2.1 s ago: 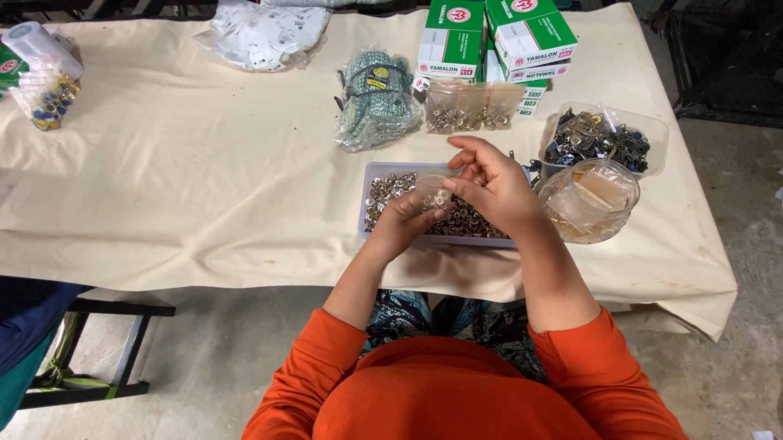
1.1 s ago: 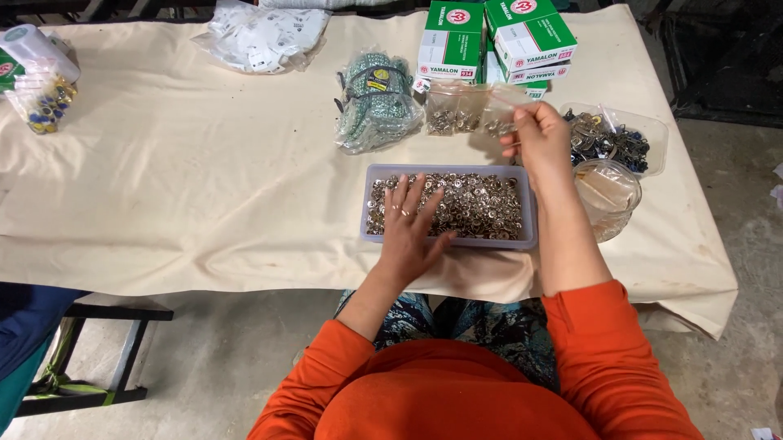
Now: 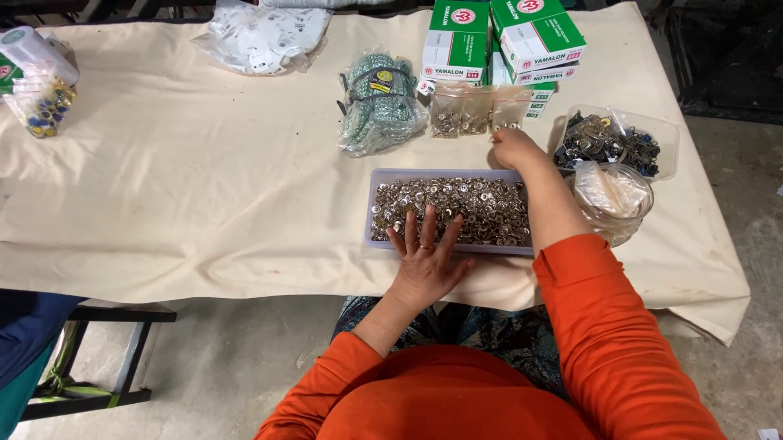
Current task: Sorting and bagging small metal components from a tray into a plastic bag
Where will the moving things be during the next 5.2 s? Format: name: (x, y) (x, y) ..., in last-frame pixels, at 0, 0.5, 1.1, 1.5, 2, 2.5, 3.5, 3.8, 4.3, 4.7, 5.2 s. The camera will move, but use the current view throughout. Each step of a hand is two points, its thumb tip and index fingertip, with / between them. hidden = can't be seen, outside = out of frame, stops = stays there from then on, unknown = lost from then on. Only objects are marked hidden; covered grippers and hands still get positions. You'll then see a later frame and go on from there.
small clear zip bag: hidden hidden (620, 180) (620, 180) (472, 242) (456, 245) (467, 258) (466, 265) (459, 292) (449, 287) (446, 302)
left hand: (469, 260)/(462, 219) (469, 257)/(462, 217) (472, 257)/(461, 219) (472, 257)/(461, 218) (443, 211)/(487, 223) (452, 221)/(460, 216) (471, 240)/(477, 233) (470, 245)/(478, 236) (470, 238)/(470, 278) (469, 287)/(487, 262) (474, 313)/(494, 277)
right hand: (497, 148)/(491, 143) (482, 147)/(488, 139) (602, 178)/(685, 135) (645, 179)/(645, 178) (493, 255)/(493, 253) (498, 246)/(489, 237) (473, 243)/(470, 236) (472, 253)/(472, 245) (465, 266)/(465, 257) (464, 293)/(460, 291) (463, 312)/(465, 315)

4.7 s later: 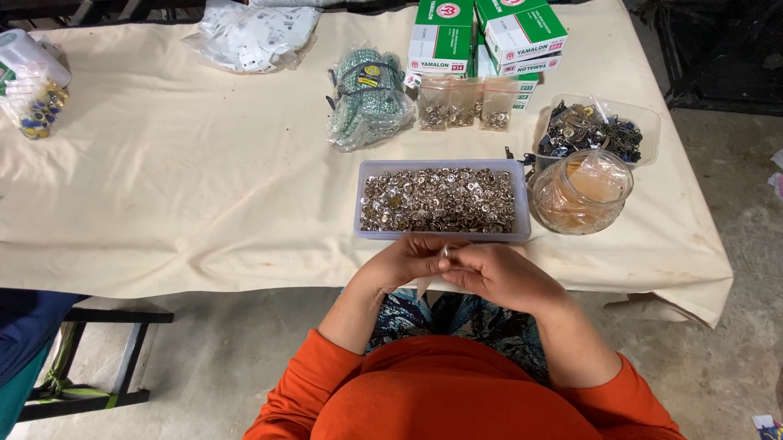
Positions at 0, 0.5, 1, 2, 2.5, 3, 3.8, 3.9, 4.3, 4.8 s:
small clear zip bag: (434, 269) (431, 282) (423, 275) (413, 194) (421, 193) stops
left hand: (453, 267)/(472, 244) (458, 292)/(478, 258) (441, 286)/(458, 264) (429, 202)/(417, 170) (437, 204)/(426, 172) stops
right hand: (449, 274)/(446, 273) (447, 290)/(450, 295) (430, 197)/(422, 195) (476, 182)/(471, 177) (467, 164)/(463, 158) (435, 167)/(427, 163) (466, 184)/(460, 183) (465, 184)/(459, 182) (465, 180)/(456, 176) (438, 176)/(426, 172)

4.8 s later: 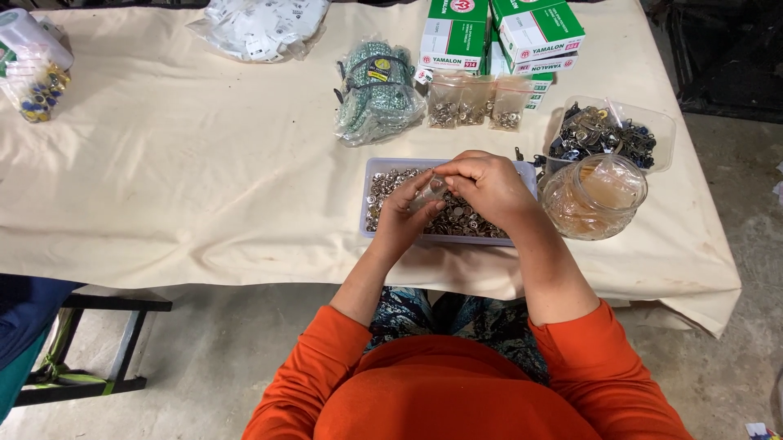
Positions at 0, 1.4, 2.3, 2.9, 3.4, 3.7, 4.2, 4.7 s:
right hand: (450, 177)/(439, 173) (456, 171)/(442, 169) (460, 170)/(451, 168) (475, 191)/(470, 193) (461, 170)/(460, 162) (460, 170)/(458, 162) (459, 171)/(453, 164) (451, 176)/(443, 166)

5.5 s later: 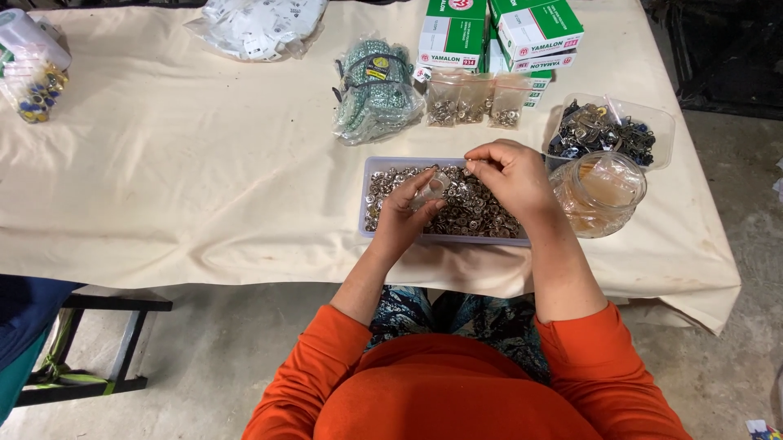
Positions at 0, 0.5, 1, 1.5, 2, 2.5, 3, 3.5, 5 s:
right hand: (471, 163)/(466, 158) (451, 166)/(447, 158) (450, 167)/(441, 162) (449, 173)/(442, 169) (460, 216)/(461, 199) (475, 178)/(472, 174) (449, 169)/(444, 161) (446, 167)/(440, 162) (474, 178)/(471, 168)

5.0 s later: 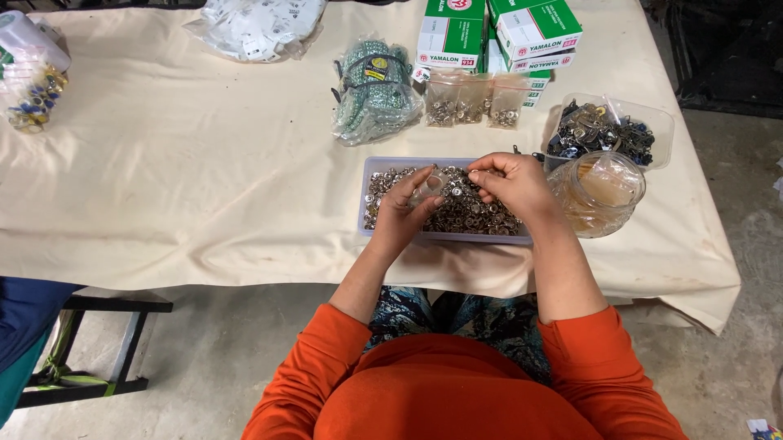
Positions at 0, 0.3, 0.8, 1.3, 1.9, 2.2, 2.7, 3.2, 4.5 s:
right hand: (473, 178)/(470, 168) (467, 174)/(466, 165) (446, 173)/(443, 165) (441, 175)/(436, 165) (447, 172)/(442, 164) (443, 173)/(433, 170) (467, 241)/(464, 231) (473, 221)/(473, 209) (479, 176)/(478, 173)

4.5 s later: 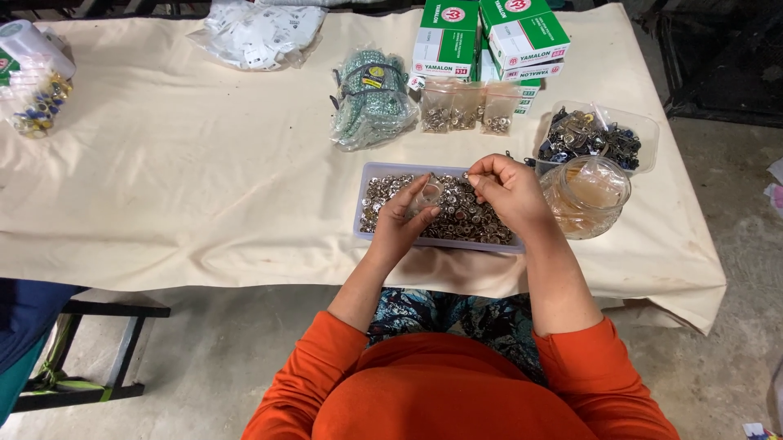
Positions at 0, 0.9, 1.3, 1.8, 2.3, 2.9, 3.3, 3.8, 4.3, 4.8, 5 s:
right hand: (472, 179)/(471, 175) (451, 181)/(441, 180) (460, 204)/(452, 201) (473, 190)/(466, 183) (462, 178)/(454, 172) (446, 174)/(436, 171) (439, 176)/(430, 172) (457, 210)/(453, 201) (469, 188)/(459, 184) (442, 185)/(433, 179) (444, 180)/(435, 177)

